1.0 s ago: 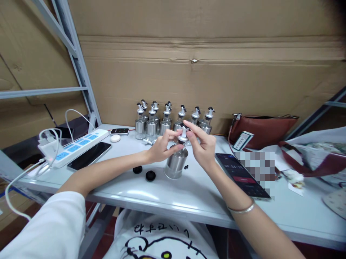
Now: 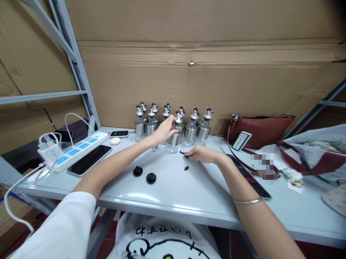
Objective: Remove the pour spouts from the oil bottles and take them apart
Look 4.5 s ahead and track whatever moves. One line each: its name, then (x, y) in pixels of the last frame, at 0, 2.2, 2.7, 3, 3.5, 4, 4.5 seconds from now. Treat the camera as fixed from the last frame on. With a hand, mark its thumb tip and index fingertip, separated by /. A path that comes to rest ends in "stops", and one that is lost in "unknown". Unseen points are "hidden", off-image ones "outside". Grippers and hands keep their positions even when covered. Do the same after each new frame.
glass oil bottle with steel sleeve: (174, 137) (177, 130) stops
silver pour spout body: (153, 146) (153, 146) (156, 147) (160, 148) (173, 154) (173, 151) (171, 155)
right hand: (191, 158)/(183, 159) (175, 147)/(169, 146) (160, 150)/(153, 147) unknown

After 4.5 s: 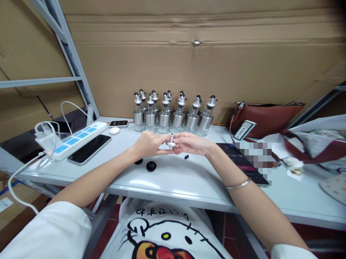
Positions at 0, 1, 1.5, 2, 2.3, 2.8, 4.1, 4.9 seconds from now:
silver pour spout body: (171, 142) (170, 150) (170, 149) (172, 151) stops
small black spout tip: (185, 157) (185, 155) (178, 140) (174, 142) (173, 143) stops
left hand: (174, 153)/(164, 142) (173, 159)/(163, 152) (173, 159)/(164, 152) (172, 158)/(164, 154) stops
right hand: (172, 142)/(170, 142) (187, 158)/(185, 156) (179, 141)/(177, 139) (175, 139)/(175, 141) (174, 141)/(175, 142) (171, 143)/(173, 144) (176, 147)/(172, 146) (176, 147)/(172, 146)

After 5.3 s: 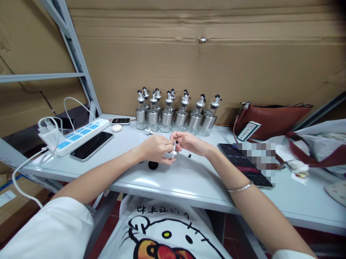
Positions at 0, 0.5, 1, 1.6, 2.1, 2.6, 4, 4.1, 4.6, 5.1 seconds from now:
silver pour spout body: (174, 150) (175, 147) (177, 143) (176, 142) (174, 141) (177, 139) (181, 132) (181, 131) (180, 127) (178, 128)
round black spout stopper: (153, 165) (153, 165) (153, 165) (164, 145) (163, 141) (169, 139) (171, 134) stops
left hand: (175, 157)/(169, 153) (177, 159)/(168, 151) (163, 159)/(157, 156) (165, 149)/(163, 144) (161, 144)/(168, 142) (168, 139)/(169, 139) (166, 136)/(167, 137) (166, 135)/(166, 137) stops
right hand: (178, 144)/(173, 143) (175, 148)/(177, 147) (178, 144)/(179, 144) (175, 140)/(174, 141) (174, 142)/(172, 142) (176, 138)/(175, 137) (180, 127)/(180, 129) (180, 126)/(180, 129) (182, 124)/(181, 124) (181, 125)/(180, 125)

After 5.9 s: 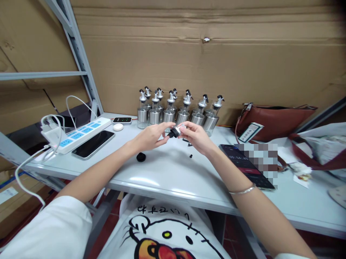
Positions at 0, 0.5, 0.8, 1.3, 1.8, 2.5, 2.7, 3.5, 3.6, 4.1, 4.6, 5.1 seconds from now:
silver pour spout body: (177, 130) (175, 131) (172, 132) (172, 128) (170, 132) hidden hidden hidden hidden hidden hidden hidden
round black spout stopper: (174, 133) (171, 135) (169, 135) (171, 131) (169, 135) (168, 138) (169, 138) (169, 140) stops
left hand: (168, 137)/(175, 127) (166, 140)/(175, 129) (166, 139)/(171, 130) (169, 138)/(169, 129) (169, 141)/(164, 139) (165, 144)/(162, 143) (165, 144)/(160, 143) (166, 145)/(161, 145) stops
right hand: (179, 128)/(178, 128) (176, 128)/(177, 126) (171, 139)/(174, 130) (172, 136)/(176, 129) (171, 140)/(174, 131) (171, 145)/(172, 135) (172, 145)/(172, 136) (174, 146)/(171, 137) (174, 146)/(171, 137) (173, 146)/(173, 139) (173, 147)/(175, 140) (174, 146)/(177, 139)

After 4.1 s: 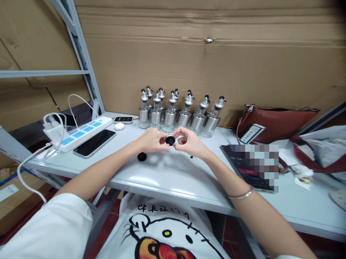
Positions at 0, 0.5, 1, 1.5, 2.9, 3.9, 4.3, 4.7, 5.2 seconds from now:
silver pour spout body: hidden hidden hidden (175, 128) (174, 137) (176, 135) stops
round black spout stopper: (170, 141) (170, 141) (171, 141) (174, 134) (169, 142) stops
black spout lever: (190, 146) (190, 146) (190, 146) (190, 146) (186, 139) (179, 131) stops
left hand: (166, 145)/(163, 146) (165, 146)/(162, 146) (168, 145)/(163, 146) (173, 140)/(172, 132) (166, 146)/(174, 143) (169, 144)/(177, 141) (169, 144)/(177, 142) (169, 144)/(176, 142) (171, 143)/(175, 142)
right hand: (174, 146)/(174, 139) (174, 147)/(176, 140) (175, 145)/(178, 139) (175, 138)/(180, 133) (187, 141)/(190, 141) (179, 139)/(183, 136) stops

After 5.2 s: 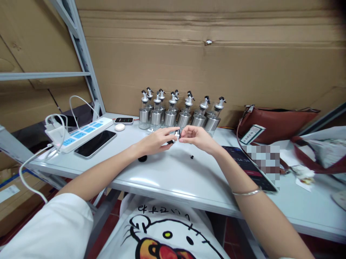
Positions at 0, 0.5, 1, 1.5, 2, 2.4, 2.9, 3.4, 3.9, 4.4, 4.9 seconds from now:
right hand: (179, 141)/(182, 137) (180, 140)/(181, 133) (182, 137)/(177, 134) (180, 139)/(177, 135) (178, 138)/(176, 135) (178, 137)/(175, 138) (178, 137)/(177, 139) (181, 132)/(182, 138) (179, 136)/(178, 138) (178, 135)/(179, 139) (175, 134)/(177, 137)

